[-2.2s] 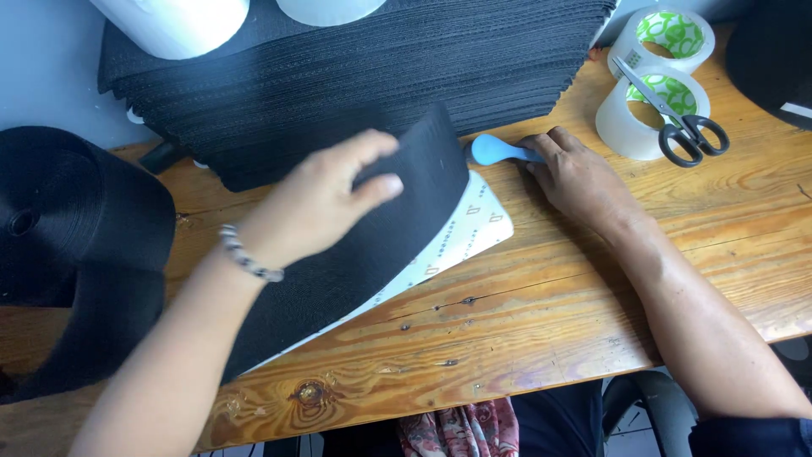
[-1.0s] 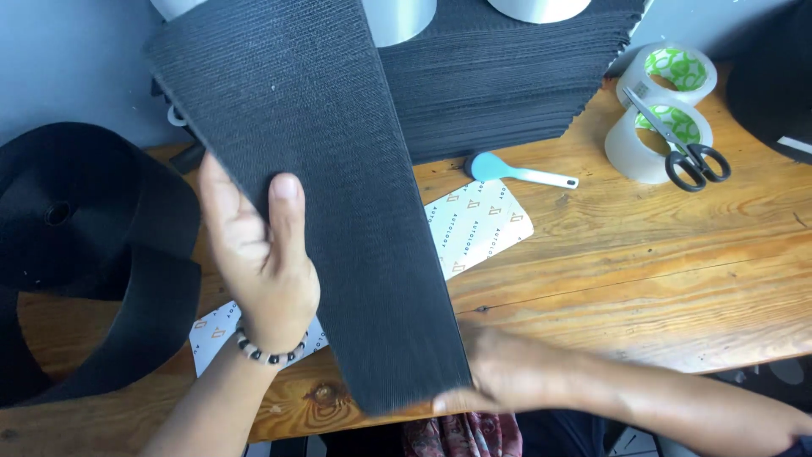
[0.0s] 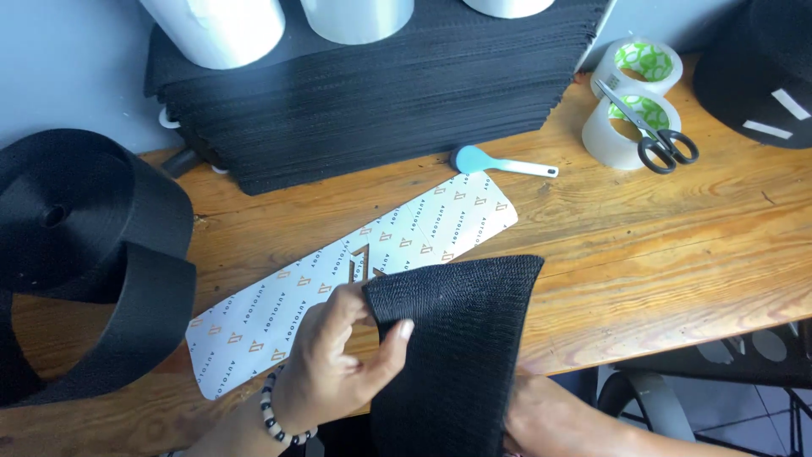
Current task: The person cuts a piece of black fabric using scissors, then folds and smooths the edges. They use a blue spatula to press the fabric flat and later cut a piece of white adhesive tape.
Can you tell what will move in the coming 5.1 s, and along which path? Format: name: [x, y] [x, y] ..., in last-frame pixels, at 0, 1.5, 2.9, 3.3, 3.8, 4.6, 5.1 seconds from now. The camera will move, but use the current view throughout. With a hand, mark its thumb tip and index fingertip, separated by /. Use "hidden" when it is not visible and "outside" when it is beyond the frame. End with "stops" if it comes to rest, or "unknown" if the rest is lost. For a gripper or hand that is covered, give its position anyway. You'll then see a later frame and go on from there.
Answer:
black fabric strip: [450, 355] [439, 312] [407, 312] [399, 313] [400, 316] [371, 311] [370, 317]
black-handled scissors: [648, 129] [648, 129] [646, 132] [699, 107] [410, 198] [410, 236] [401, 244]
left hand: [405, 331]/[393, 302] [393, 303]/[373, 287] [386, 263]/[392, 261] [381, 267]/[382, 255] [381, 269]/[380, 253] [344, 249]/[343, 243] [341, 254]/[339, 242]

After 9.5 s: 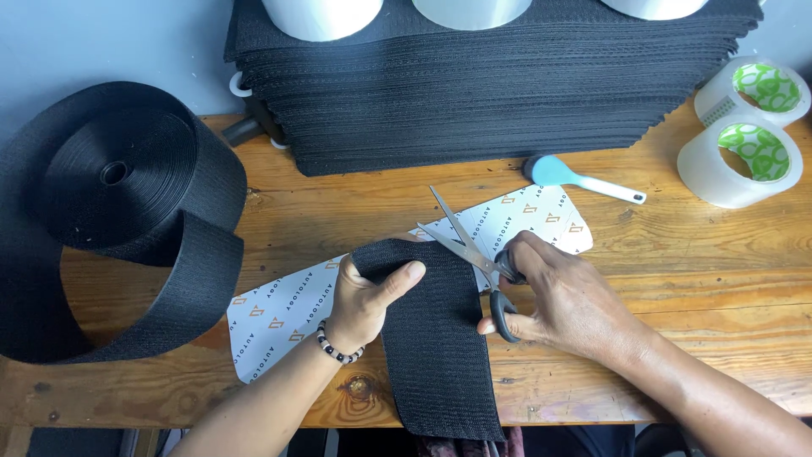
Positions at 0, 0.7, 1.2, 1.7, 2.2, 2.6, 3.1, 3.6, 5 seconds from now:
right hand: [478, 322]/[512, 283] [477, 321]/[512, 283] [480, 325]/[513, 285] [479, 324]/[512, 286] [481, 317]/[515, 281] [483, 315]/[515, 275] [490, 312]/[522, 275] [491, 310]/[527, 274] [489, 320]/[522, 275]

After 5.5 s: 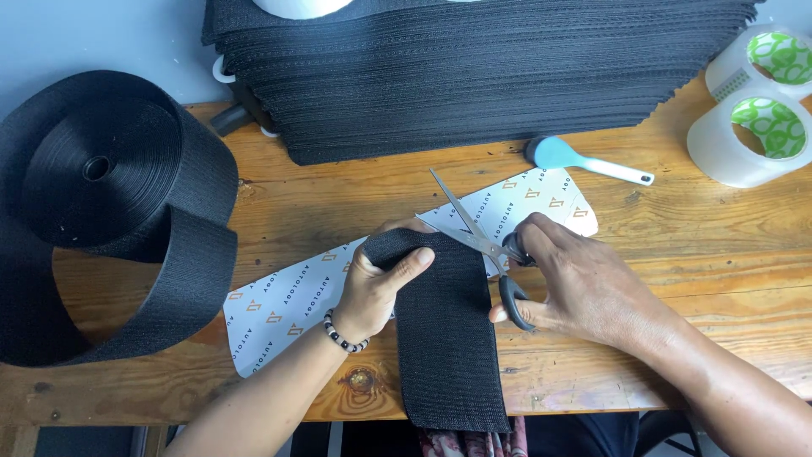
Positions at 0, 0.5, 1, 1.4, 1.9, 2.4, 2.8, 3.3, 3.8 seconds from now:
black-handled scissors: [490, 249] [490, 247] [490, 248] [490, 248] [490, 248] [489, 249] [489, 248] [491, 247] [543, 208]
right hand: [489, 310]/[522, 266] [488, 310]/[522, 265] [489, 310]/[522, 265] [489, 312]/[522, 266] [489, 313]/[521, 268] [489, 312]/[524, 268] [489, 314]/[525, 268] [492, 318]/[524, 271] [531, 269]/[551, 254]

